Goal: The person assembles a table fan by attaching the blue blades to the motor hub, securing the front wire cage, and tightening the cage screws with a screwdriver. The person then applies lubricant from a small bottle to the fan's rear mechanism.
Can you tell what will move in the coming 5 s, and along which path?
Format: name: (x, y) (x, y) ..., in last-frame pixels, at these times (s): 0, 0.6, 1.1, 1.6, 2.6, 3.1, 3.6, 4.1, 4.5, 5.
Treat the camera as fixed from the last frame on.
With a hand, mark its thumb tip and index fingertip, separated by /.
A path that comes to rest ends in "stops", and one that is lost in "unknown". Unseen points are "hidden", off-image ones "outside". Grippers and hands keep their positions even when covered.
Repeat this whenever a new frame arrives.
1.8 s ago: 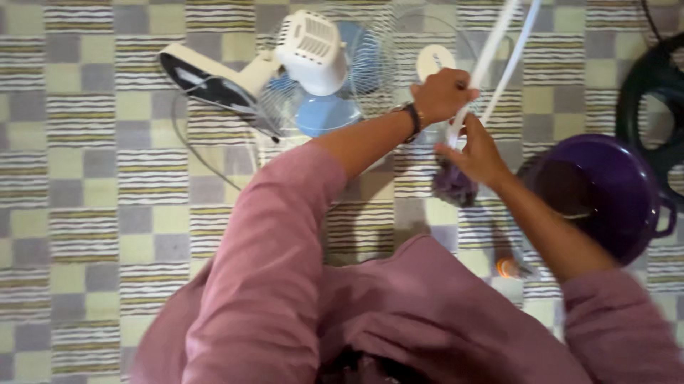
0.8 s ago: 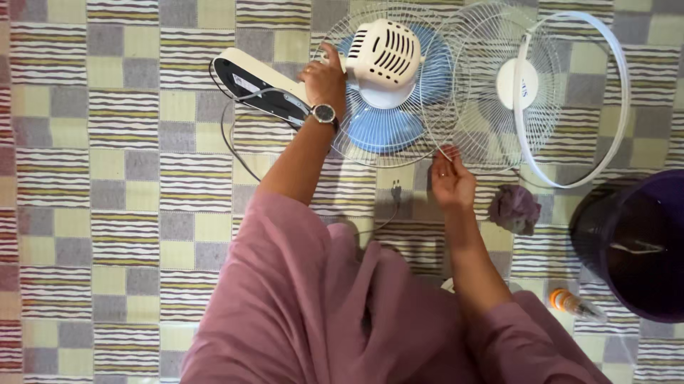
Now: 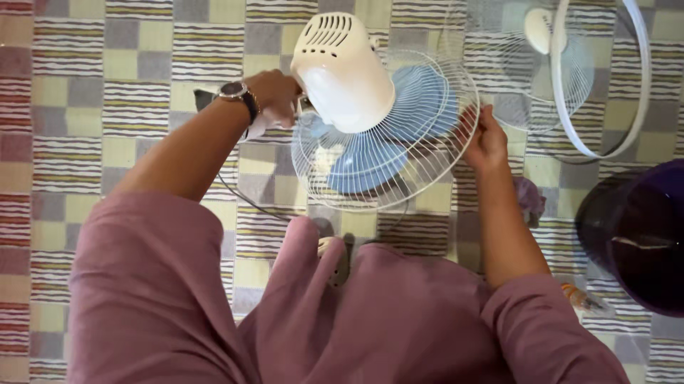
white table fan with blue blades: (353, 117) (369, 132) (367, 92) (374, 99) (375, 100) (340, 99) (328, 100) (332, 100) (336, 99) (340, 97)
front wire grille with SONUS badge: (534, 48) (534, 48) (534, 48) (534, 48) (505, 58) (520, 43) (484, 36) (444, 60) stops
left hand: (286, 127)/(294, 107) (335, 174)/(352, 152) (342, 113)/(347, 117) (304, 58)/(318, 71) (327, 60)/(317, 24) (255, 69)/(253, 50) (251, 90)/(244, 76) (250, 89)/(257, 83) (251, 91)/(258, 85) (249, 102)/(248, 92)
right hand: (489, 106)/(474, 102) (430, 135)/(409, 130) (431, 134)/(427, 135) (430, 144)/(429, 146) (501, 133)/(490, 140) (529, 112)/(525, 112) (501, 110)/(503, 106) (434, 137)/(443, 139) (320, 152)/(328, 137) (344, 142)/(354, 132)

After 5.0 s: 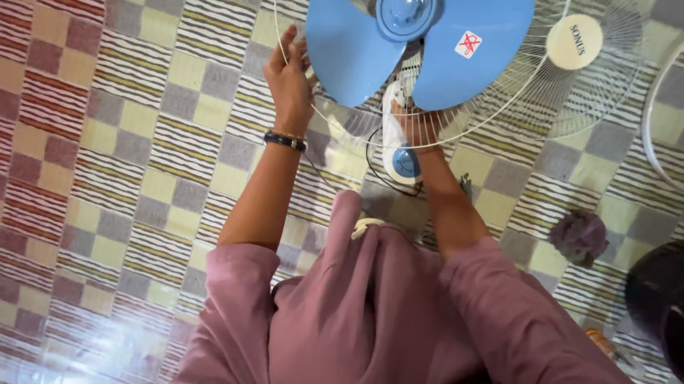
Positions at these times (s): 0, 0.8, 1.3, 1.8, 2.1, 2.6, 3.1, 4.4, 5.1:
white table fan with blue blades: (404, 53) (403, 44) (409, 51) (404, 52) (407, 65) (401, 74) (393, 78) (431, 69) (447, 85)
front wire grille with SONUS badge: (572, 45) (572, 45) (563, 60) (565, 51) (570, 37) (676, 10) (471, 18) (454, 33) (488, 56)
left hand: (293, 43)/(294, 26) (315, 69)/(304, 44) (316, 65)/(309, 37) (311, 64)/(308, 33) (310, 66)/(309, 35) (307, 79)/(305, 50) (298, 80)/(299, 57) (322, 29)/(349, 39) (353, 6)/(370, 10)
right hand: (392, 107)/(407, 97) (515, 122)/(534, 124) (566, 113)/(565, 135) (562, 110)/(558, 124) (593, 112)/(585, 109) outside (621, 24)/outside (578, 23)/(563, 13) (587, 83)/(571, 78)

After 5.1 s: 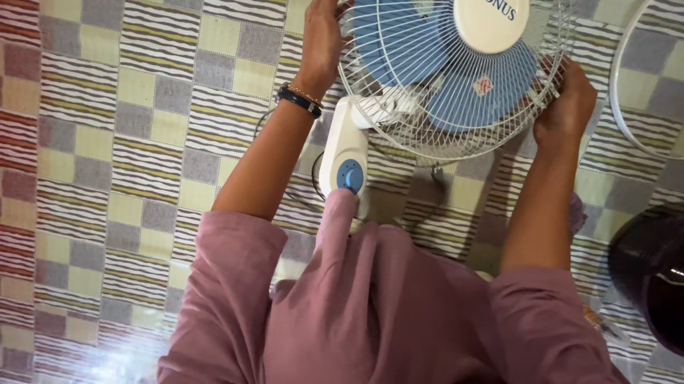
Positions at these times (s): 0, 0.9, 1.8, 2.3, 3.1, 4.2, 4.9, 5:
white table fan with blue blades: (433, 69) (426, 69) (431, 69) (426, 63) (433, 34) (435, 42) (432, 38) (431, 37)
front wire grille with SONUS badge: (476, 37) (469, 36) (471, 40) (464, 34) outside (472, 1) outside outside
white plastic rim ring: (658, 80) (658, 80) (658, 80) (658, 80) outside outside (465, 5) (469, 2)
right hand: (573, 63)/(557, 58) (556, 66)/(544, 58) (552, 77)/(555, 57) (548, 76)/(554, 54) (587, 121)/(603, 114) (526, 121)/(529, 114) (506, 133)/(505, 125) (505, 135)/(503, 127)

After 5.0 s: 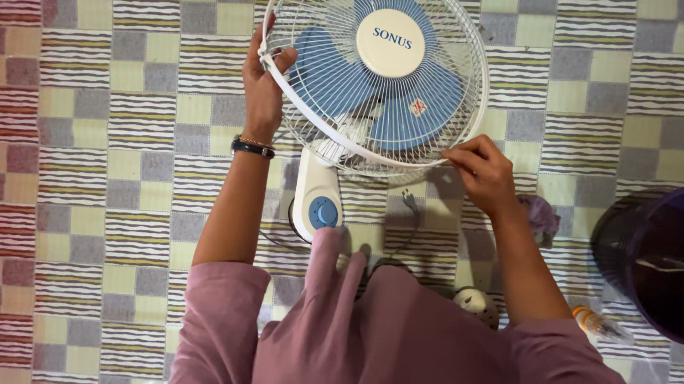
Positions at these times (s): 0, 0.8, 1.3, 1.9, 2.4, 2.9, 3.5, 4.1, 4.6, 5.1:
white table fan with blue blades: (369, 91) (370, 88) (373, 97) (374, 105) (373, 106) (377, 102) (373, 102) (371, 106) stops
front wire grille with SONUS badge: (386, 55) (387, 52) (391, 60) (396, 70) (393, 71) (397, 66) (391, 65) (388, 69) stops
white plastic rim ring: (375, 64) (370, 66) (373, 74) (371, 83) (370, 84) (371, 82) (368, 79) (368, 78) (367, 80) (364, 75)
left hand: (294, 54)/(273, 18) (290, 49)/(269, 17) (295, 55)/(274, 18) (291, 65)/(271, 27) (291, 68)/(270, 32) (286, 64)/(271, 28) (285, 64)/(269, 33) (284, 67)/(267, 37) (285, 69)/(265, 38) (273, 65)/(264, 39)
right hand: (451, 158)/(446, 151) (458, 153)/(462, 138) (504, 36)/(490, 31) (486, 43)/(477, 39) (484, 38)/(477, 30) (494, 31)/(486, 24) (486, 30)/(479, 22) (484, 30)/(477, 24) (479, 38)/(471, 31) (477, 46)/(468, 37)

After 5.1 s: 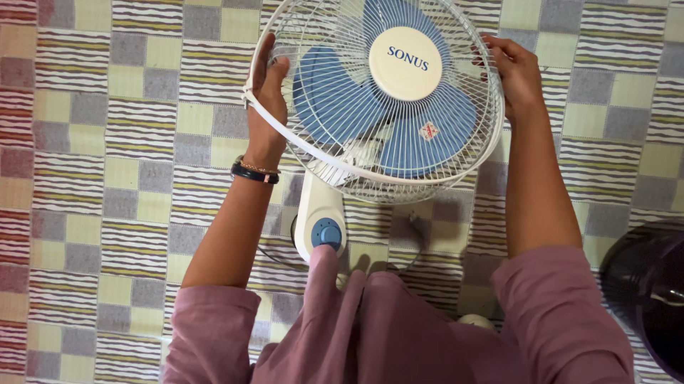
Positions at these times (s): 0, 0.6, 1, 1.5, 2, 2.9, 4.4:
white table fan with blue blades: (379, 112) (382, 114) (384, 114) (391, 123) (389, 119) (390, 119) (388, 114)
front wire grille with SONUS badge: (400, 75) (402, 78) (405, 76) (417, 82) (413, 76) stops
white plastic rim ring: (375, 81) (385, 93) (388, 97) (399, 105) (398, 98) stops
left hand: (280, 65)/(271, 37) (249, 69)/(266, 43) (271, 76)/(270, 43) (287, 103)/(284, 53) (294, 125)/(280, 98) (293, 127)/(277, 97) (288, 116)/(279, 94)
right hand: (491, 50)/(482, 40) (493, 59)/(486, 49) (497, 59)/(492, 45) (508, 62)/(501, 48) (507, 66)/(502, 43) (509, 67)/(500, 47) (508, 61)/(499, 51)

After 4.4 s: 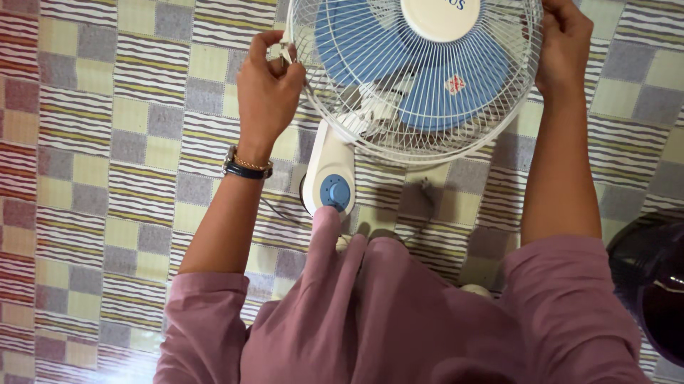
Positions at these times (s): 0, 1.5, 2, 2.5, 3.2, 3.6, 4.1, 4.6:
front wire grille with SONUS badge: (434, 23) (425, 19) (428, 16) (430, 8) (424, 15) (430, 23) (440, 28) (440, 29)
white plastic rim ring: (416, 48) (410, 40) (412, 38) (413, 32) (409, 37) (414, 44) (419, 48) (418, 51)
left hand: (293, 65)/(283, 39) (289, 62)/(281, 41) (286, 61)/(282, 41) (282, 56)/(281, 43) (279, 66)/(278, 55) (286, 71)/(288, 61) (295, 73)/(304, 65) (296, 78)/(308, 71)
right hand: (545, 14)/(536, 2) (539, 9)/outside outside outside outside outside outside outside

